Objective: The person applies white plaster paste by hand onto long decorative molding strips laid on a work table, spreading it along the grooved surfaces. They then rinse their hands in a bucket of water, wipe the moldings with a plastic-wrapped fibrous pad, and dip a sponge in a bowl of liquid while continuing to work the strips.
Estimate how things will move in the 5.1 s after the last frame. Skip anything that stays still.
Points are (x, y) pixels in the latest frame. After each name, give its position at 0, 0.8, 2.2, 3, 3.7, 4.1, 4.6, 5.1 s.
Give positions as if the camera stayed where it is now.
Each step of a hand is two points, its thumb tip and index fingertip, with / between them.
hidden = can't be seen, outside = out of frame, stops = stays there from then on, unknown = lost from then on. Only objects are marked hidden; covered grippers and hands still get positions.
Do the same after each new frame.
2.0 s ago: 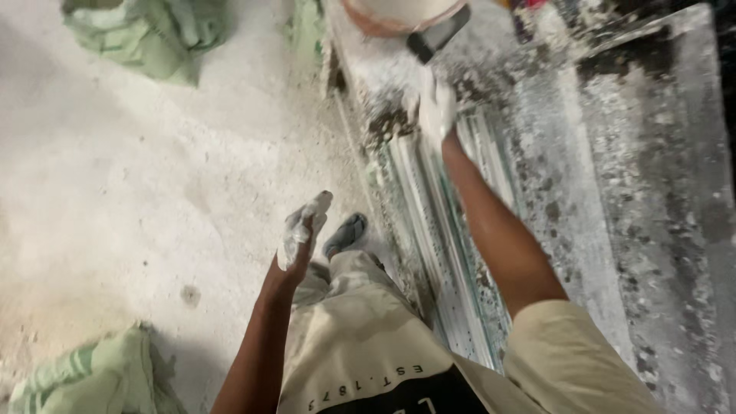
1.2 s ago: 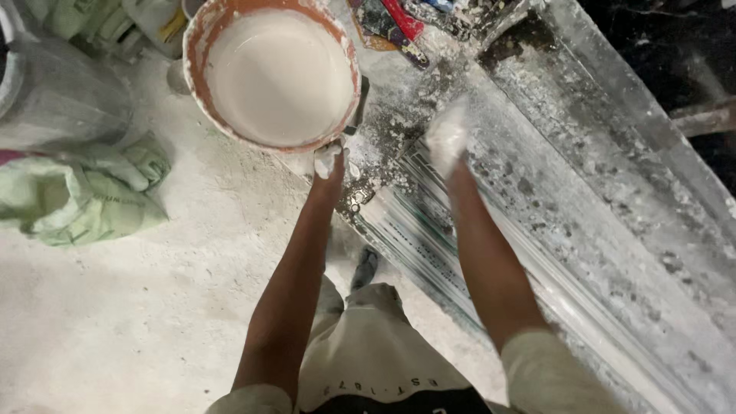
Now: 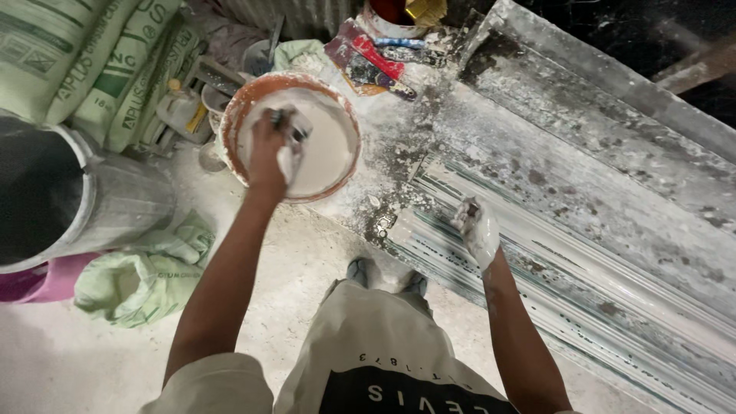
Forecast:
small metal plaster scoop: (296, 127) (309, 130) (433, 178) (715, 327) outside outside outside outside
left hand: (300, 142)/(294, 105) (279, 119)/(278, 103) (409, 168)/(404, 150) (656, 275)/(639, 264) outside outside outside outside
right hand: (478, 188)/(466, 198) (494, 198)/(481, 203) (542, 287)/(532, 286) outside outside outside outside outside

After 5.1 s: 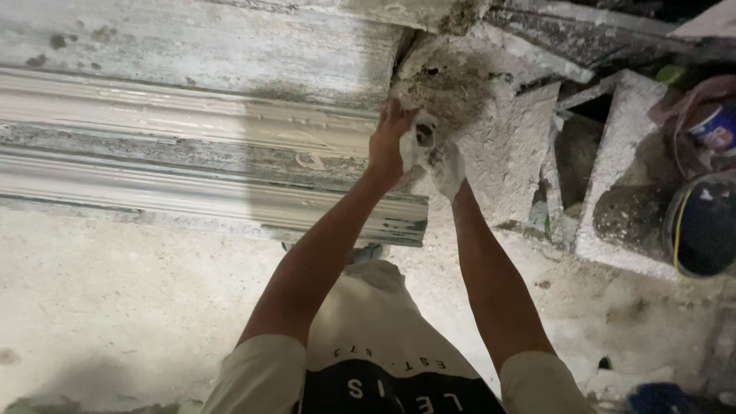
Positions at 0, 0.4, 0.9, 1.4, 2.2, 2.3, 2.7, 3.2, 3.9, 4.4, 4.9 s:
small metal plaster scoop: (428, 135) (412, 137) (187, 80) outside outside outside outside outside outside outside outside
left hand: (404, 136)/(426, 102) (393, 130)/(397, 96) (201, 101)/(178, 67) outside outside outside outside outside outside outside outside
right hand: (438, 123)/(419, 123) (442, 138)/(427, 149) (430, 58)/(413, 64) (80, 36)/(79, 60) outside outside outside outside outside outside outside

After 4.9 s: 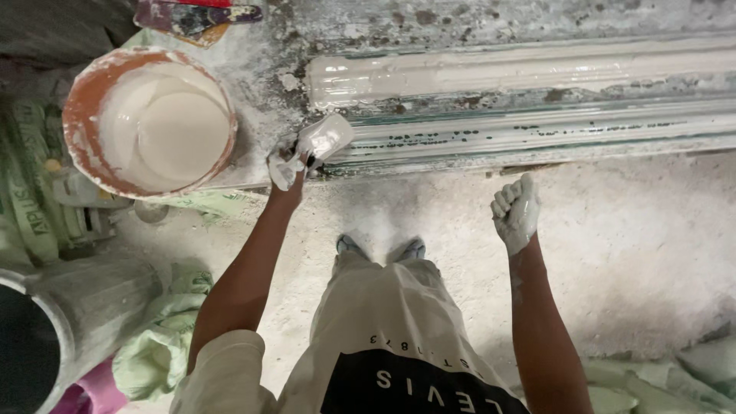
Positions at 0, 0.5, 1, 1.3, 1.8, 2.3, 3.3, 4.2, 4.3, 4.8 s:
small metal plaster scoop: (323, 139) (350, 136) (541, 112) (674, 101) outside outside outside outside outside (673, 114)
left hand: (308, 146)/(288, 130) (298, 114)/(317, 107) (510, 92)/(509, 90) (648, 75)/(644, 79) outside outside outside outside outside (666, 118)/(649, 102)
right hand: (527, 174)/(521, 196) (554, 175)/(545, 199) (672, 181)/(661, 199) outside outside outside outside outside outside (724, 55)/(705, 74)

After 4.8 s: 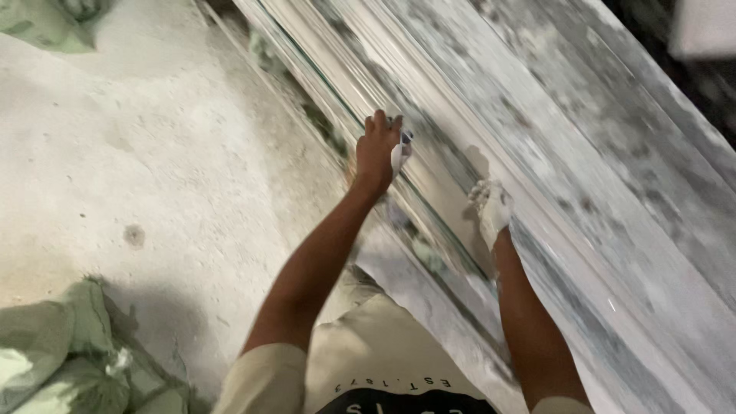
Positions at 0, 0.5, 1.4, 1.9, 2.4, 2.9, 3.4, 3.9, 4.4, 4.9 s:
small metal plaster scoop: (401, 135) outside outside outside stops
left hand: (408, 155)/(405, 120) (282, 5)/outside outside outside outside (413, 75)/(377, 52) (512, 188)/(474, 155) (598, 280)/(563, 258) (690, 395)/(651, 375) outside
right hand: (498, 171)/(478, 178) (402, 22)/(390, 32) outside outside outside (385, 69)/(380, 62) (482, 174)/(472, 155) (589, 286)/(576, 260) outside/(692, 384) outside

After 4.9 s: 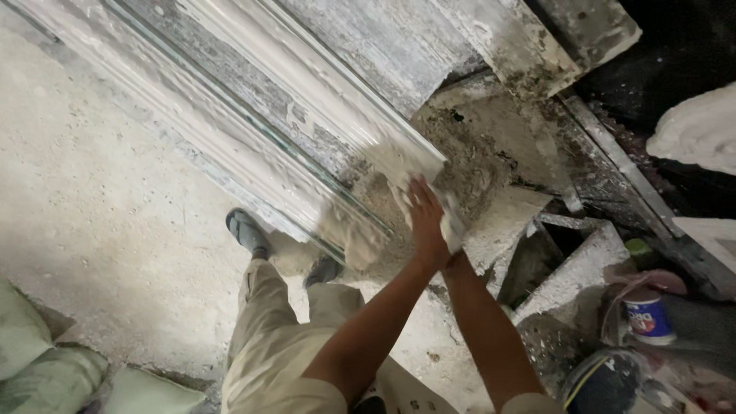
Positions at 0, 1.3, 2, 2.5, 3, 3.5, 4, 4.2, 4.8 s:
left hand: (449, 231)/(426, 183) outside outside outside outside outside outside outside outside
right hand: (458, 203)/(429, 191) outside outside outside outside outside outside outside outside

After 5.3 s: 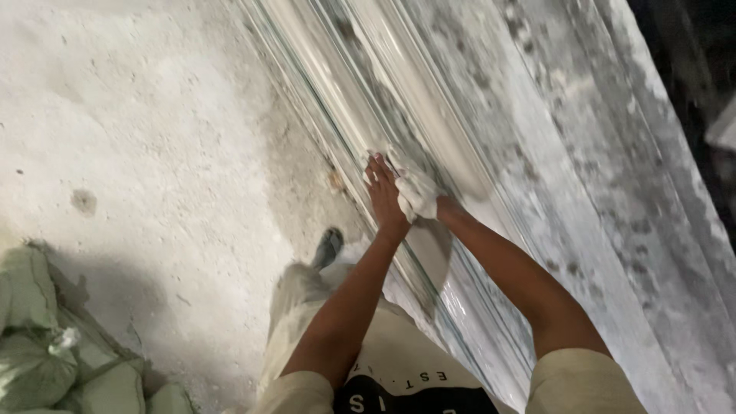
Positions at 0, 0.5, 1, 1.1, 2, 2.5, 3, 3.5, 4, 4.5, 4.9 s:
long grooved green-edged cornice mold: (397, 201) (397, 201) (397, 201) (397, 201) (397, 201) (397, 201) (397, 201) (397, 201) outside stops
left hand: (415, 192)/(379, 154) (478, 320)/(463, 284) (533, 407)/(521, 391) outside outside outside outside outside outside outside outside
right hand: (397, 177)/(388, 152) (479, 314)/(469, 290) outside/(528, 397) outside outside outside outside outside outside outside outside

